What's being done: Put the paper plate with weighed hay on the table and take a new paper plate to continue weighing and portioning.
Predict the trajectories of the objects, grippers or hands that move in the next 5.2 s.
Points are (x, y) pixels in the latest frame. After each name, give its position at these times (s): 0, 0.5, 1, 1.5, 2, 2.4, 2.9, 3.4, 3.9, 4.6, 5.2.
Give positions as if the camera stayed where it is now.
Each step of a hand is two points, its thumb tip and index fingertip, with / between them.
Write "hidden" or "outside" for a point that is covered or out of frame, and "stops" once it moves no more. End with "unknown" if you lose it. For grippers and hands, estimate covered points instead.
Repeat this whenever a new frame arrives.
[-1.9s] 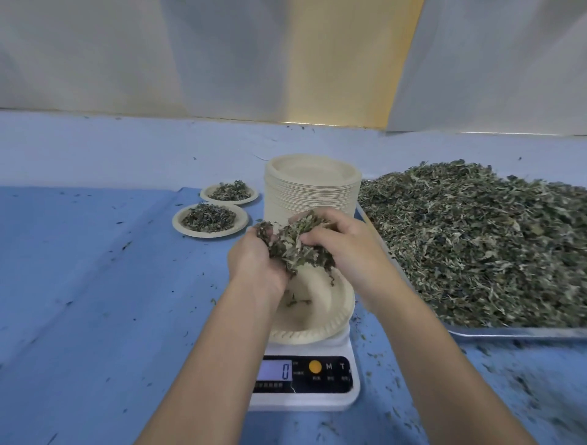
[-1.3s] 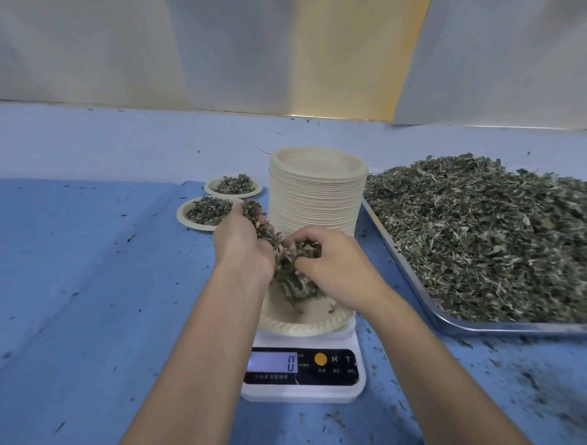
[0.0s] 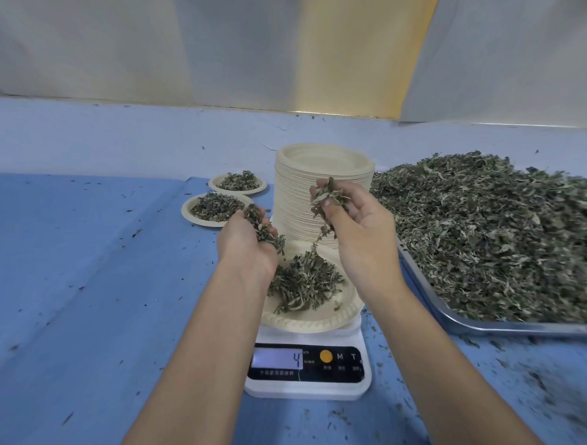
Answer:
left hand: (248, 216)/(258, 206) (247, 217)/(257, 207) (238, 214)/(247, 204) (267, 205)/(276, 198) (272, 194)/(288, 191) (288, 211)/(305, 217) (280, 196)/(301, 207) (298, 201)/(318, 207) (385, 201)/(409, 208) (418, 227)/(442, 234) (415, 233)/(439, 237)
right hand: (322, 199)/(321, 180) (318, 212)/(304, 192) (299, 257)/(284, 224) (298, 221)/(299, 208) (302, 212)/(296, 212) (324, 215)/(310, 208) (335, 217)/(320, 207) (332, 221)/(320, 209) (431, 242)/(416, 232) (419, 271)/(399, 251) (430, 269)/(413, 265)

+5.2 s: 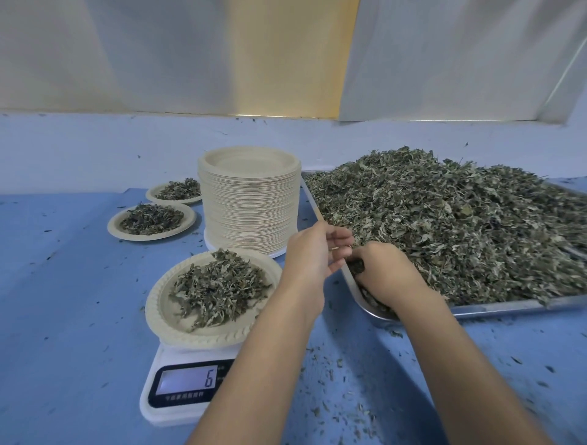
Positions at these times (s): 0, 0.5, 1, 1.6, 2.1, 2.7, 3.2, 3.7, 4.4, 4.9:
handful of dried hay: hidden (367, 238) (342, 219) (216, 236) (180, 231) (170, 229) (186, 227) (208, 229) (191, 228) (202, 224)
left hand: (334, 231)/(352, 234) (336, 228)/(345, 228) (303, 191)/(332, 196) (189, 216)/(211, 212) (166, 212)/(174, 208) (148, 206)/(158, 203) (175, 203)/(189, 196) (208, 205)/(229, 198) (186, 210)/(192, 194) (202, 196)/(211, 191)
right hand: (361, 264)/(347, 262) (386, 235)/(379, 227) (343, 213)/(330, 199) (200, 232)/(182, 218) (224, 216)/(211, 209) (207, 223)/(219, 232) (213, 213)/(197, 213) (211, 218)/(199, 192) (218, 226)/(211, 219) (247, 215)/(230, 210)

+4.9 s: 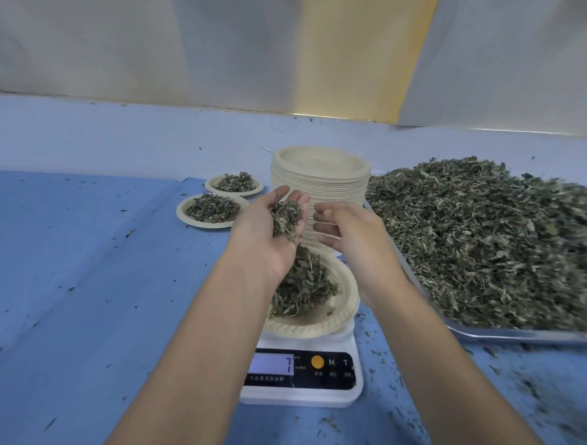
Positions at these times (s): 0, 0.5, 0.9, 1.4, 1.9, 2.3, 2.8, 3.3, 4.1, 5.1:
handful of dried hay: (285, 218) (422, 240) hidden hidden hidden hidden hidden hidden hidden hidden
small clump of dried hay: hidden hidden hidden hidden (294, 258) (303, 246) (298, 211) (299, 222) (299, 226) (285, 232)
left hand: (286, 192)/(298, 188) (412, 205)/(429, 209) (435, 210)/(454, 212) (344, 188)/(354, 178) (248, 197)/(264, 186) (254, 200)/(269, 189) (287, 191)/(307, 185) (294, 191)/(316, 197) (302, 201)/(310, 200) (286, 213)/(299, 208)
right hand: (326, 214)/(311, 207) (433, 220)/(420, 217) (457, 230)/(448, 211) (378, 212)/(367, 193) (281, 254)/(292, 238) (292, 231)/(302, 232) (299, 202)/(303, 194) (293, 217)/(292, 215) (295, 217)/(294, 209) (284, 225)/(296, 200)

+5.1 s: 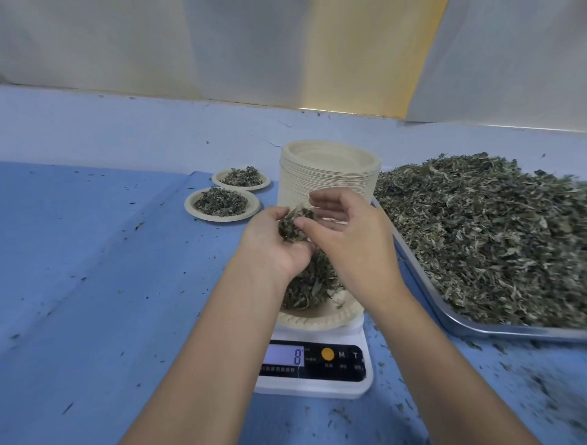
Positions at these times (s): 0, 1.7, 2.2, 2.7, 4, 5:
paper plate: (310, 287) (310, 287) (310, 287) (310, 287) (243, 260) (189, 248)
small clump of dried hay: (295, 226) (464, 249) hidden hidden hidden hidden
left hand: (297, 206)/(310, 202) (447, 201)/(464, 217) (448, 200)/(464, 215) (377, 208)/(398, 198) (194, 245)/(199, 228) (149, 244)/(146, 233)
right hand: (295, 218)/(308, 193) (494, 237)/(486, 232) (465, 229)/(464, 223) (394, 223)/(383, 212) (300, 221)/(286, 209) (225, 212)/(211, 211)

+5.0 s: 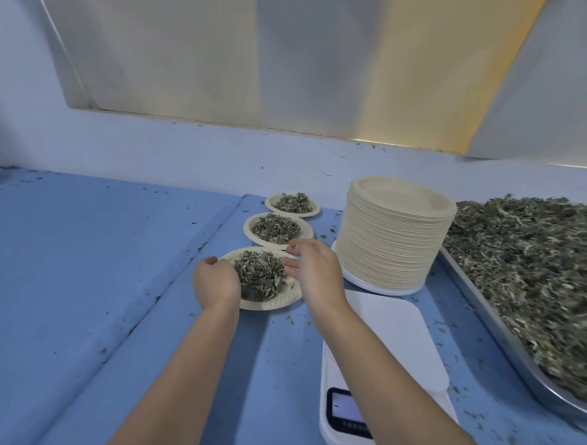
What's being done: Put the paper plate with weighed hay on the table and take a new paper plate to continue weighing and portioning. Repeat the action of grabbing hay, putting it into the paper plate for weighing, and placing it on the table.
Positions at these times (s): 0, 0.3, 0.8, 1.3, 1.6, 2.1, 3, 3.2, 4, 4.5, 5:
paper plate: (403, 197) (403, 197) (403, 197) (403, 197) (403, 197) (403, 197) (405, 194) (408, 192) (403, 260) (389, 322) (390, 333)
left hand: (217, 268)/(213, 256) (216, 270)/(212, 262) (218, 269)/(223, 257) (213, 284)/(208, 263) (213, 283)/(209, 262) (285, 244)/(293, 228) (343, 232)/(363, 221) (342, 231)/(359, 220) (346, 242)/(345, 222) (323, 275)/(326, 291) (325, 277)/(321, 300)
right hand: (296, 246)/(285, 244) (275, 280)/(268, 284) (249, 293)/(247, 305) (243, 303)/(233, 308) (242, 302)/(234, 303) (318, 229)/(309, 225) (403, 207)/(387, 209) (411, 207)/(387, 192) (463, 254)/(466, 218) (441, 287)/(462, 319) (437, 295)/(463, 325)

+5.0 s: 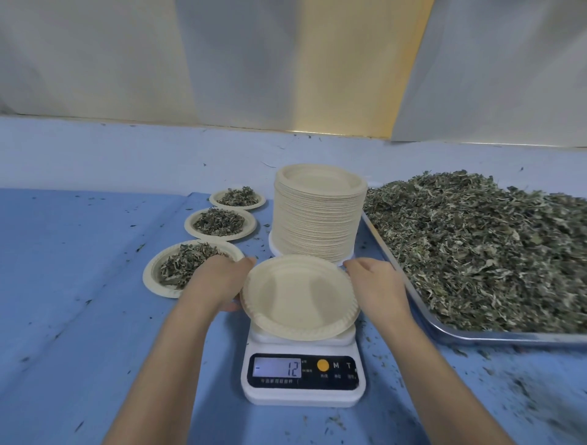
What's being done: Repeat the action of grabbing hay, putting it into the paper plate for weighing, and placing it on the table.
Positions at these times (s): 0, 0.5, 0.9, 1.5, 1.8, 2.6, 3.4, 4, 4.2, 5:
handful of dried hay: hidden hidden hidden hidden hidden hidden (420, 288) (443, 262) (437, 249) (308, 271)
left hand: (251, 259)/(249, 280) (316, 231)/(327, 235) (399, 237)/(422, 245) (411, 246)/(432, 252) (405, 246)/(425, 252) (402, 245)/(421, 253) (400, 256)/(420, 261) (406, 245)/(411, 245) (393, 234)/(414, 239) (248, 214)/(265, 201)
right hand: (350, 262)/(366, 283) (405, 246)/(389, 235) (427, 278)/(412, 267) (436, 304)/(438, 328) (437, 286)/(425, 300) (416, 295)/(406, 282) (433, 291)/(410, 284) (443, 258)/(445, 245) (437, 241)/(439, 232) (301, 266)/(288, 246)

